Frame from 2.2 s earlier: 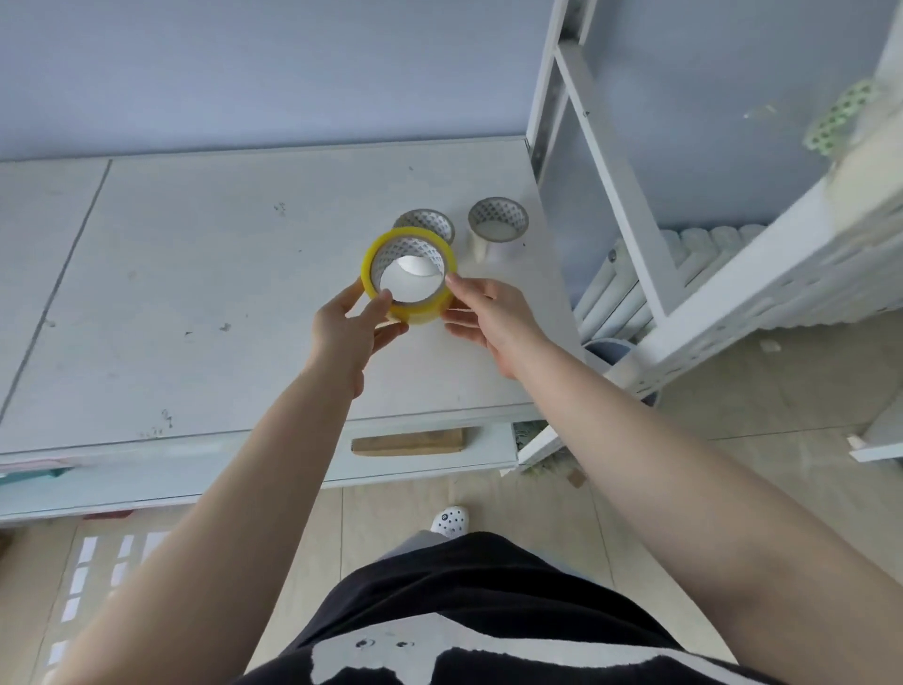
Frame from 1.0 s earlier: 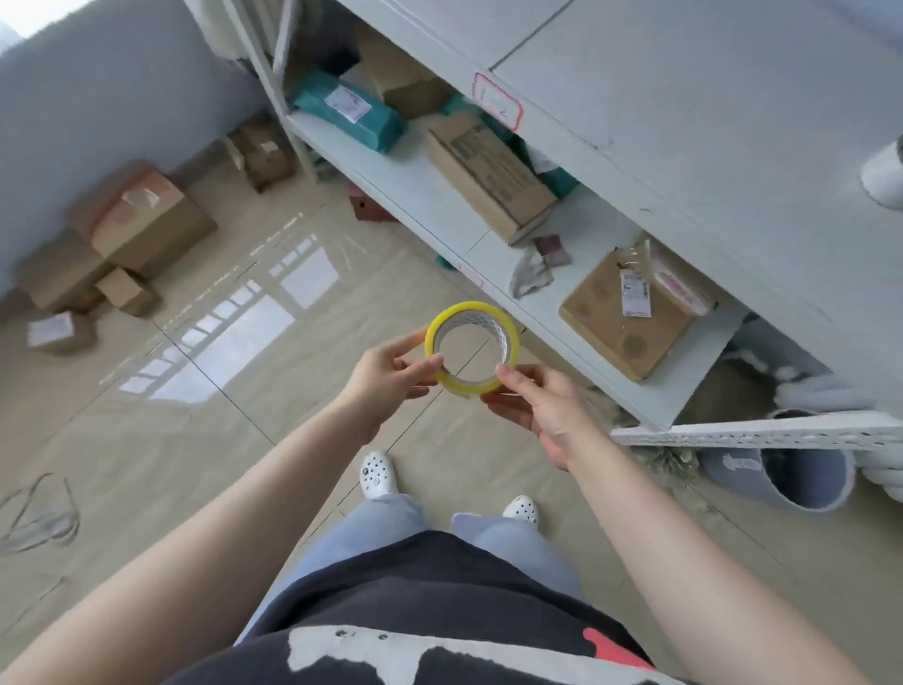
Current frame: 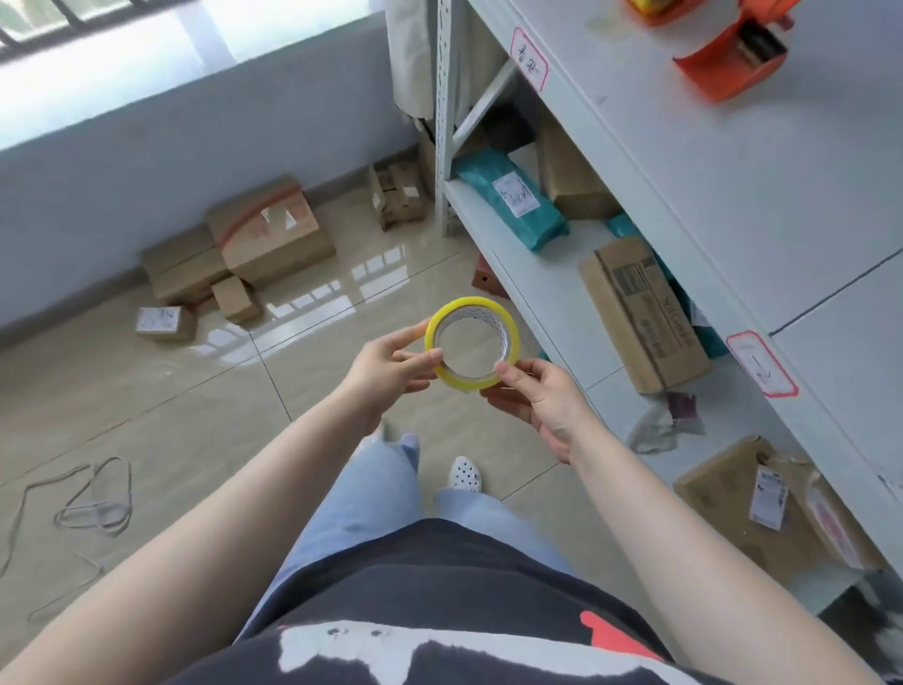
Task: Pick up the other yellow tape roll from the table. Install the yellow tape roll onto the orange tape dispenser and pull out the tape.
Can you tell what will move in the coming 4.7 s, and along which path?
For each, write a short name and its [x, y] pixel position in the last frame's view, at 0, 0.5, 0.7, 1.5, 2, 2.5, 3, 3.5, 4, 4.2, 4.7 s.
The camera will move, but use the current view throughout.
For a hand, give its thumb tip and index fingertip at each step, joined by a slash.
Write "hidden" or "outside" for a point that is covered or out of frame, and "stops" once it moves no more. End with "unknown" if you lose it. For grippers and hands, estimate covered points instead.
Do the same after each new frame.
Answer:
yellow tape roll: [471, 343] [441, 178] [464, 147] outside outside outside outside outside [732, 6] stops
orange tape dispenser: [736, 51] [736, 51] [736, 51] [736, 51] [736, 51] [740, 60] [709, 61] [714, 74] [712, 80] stops
left hand: [443, 351]/[437, 321] [411, 166]/[423, 152] [438, 122]/[451, 114] outside outside outside outside outside/[740, 6] outside/[727, 14] outside/[731, 10] outside/[732, 10]
right hand: [494, 365]/[497, 369] [455, 205]/[454, 217] [473, 168]/[501, 184] outside/[598, 2] outside outside/[814, 3] outside outside outside outside outside

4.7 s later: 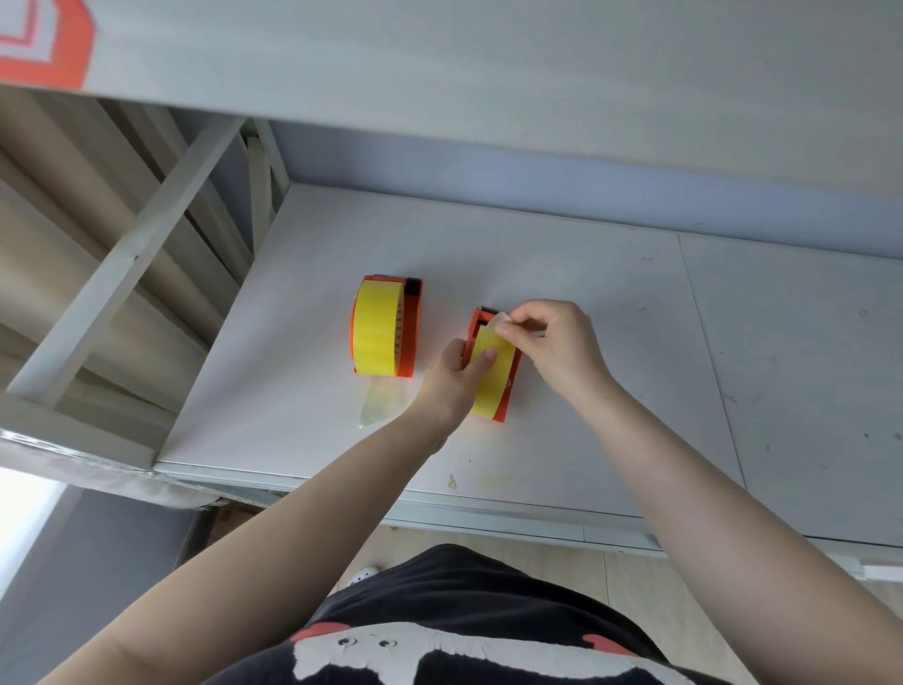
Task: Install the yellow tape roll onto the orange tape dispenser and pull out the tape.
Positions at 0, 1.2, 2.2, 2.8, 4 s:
yellow tape roll: [491, 371] [458, 392] [436, 336] [472, 270] [481, 337]
orange tape dispenser: [492, 364] [486, 394] [487, 330] [501, 265] [485, 331]
left hand: [493, 341]/[488, 360] [478, 360]/[449, 389] [398, 292]/[438, 305] [465, 234]/[476, 242] [480, 306]/[485, 314]
right hand: [498, 323]/[502, 328] [555, 299]/[562, 303] [603, 357]/[608, 355] [481, 398]/[474, 390] [475, 416]/[471, 423]

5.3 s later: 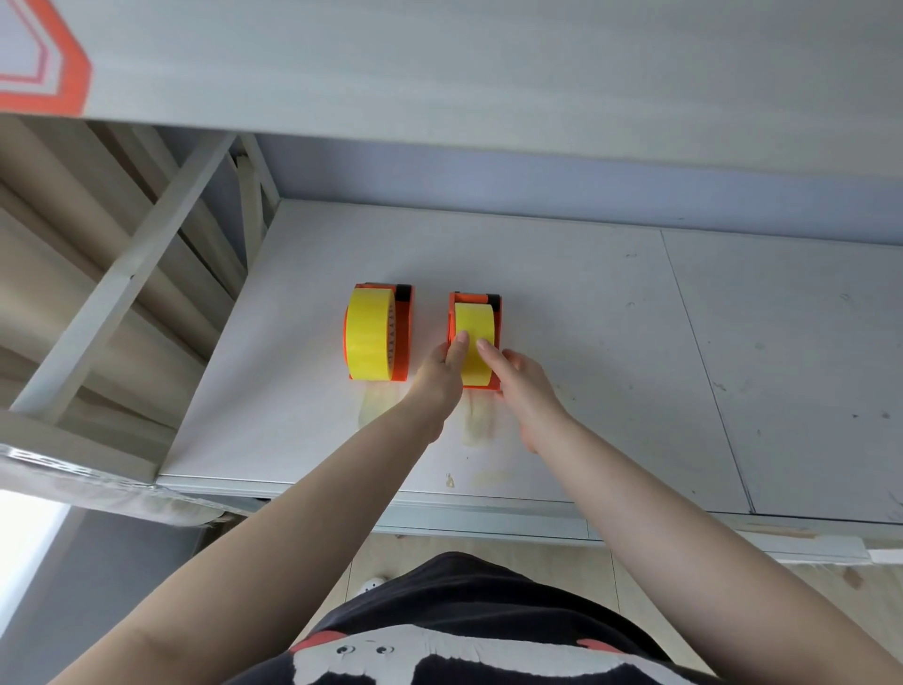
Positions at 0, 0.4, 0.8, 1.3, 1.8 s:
left hand: [462, 327]/[451, 339] [461, 327]/[454, 337] [376, 318]/[330, 292] [367, 330]/[380, 330] [367, 328]/[371, 328]

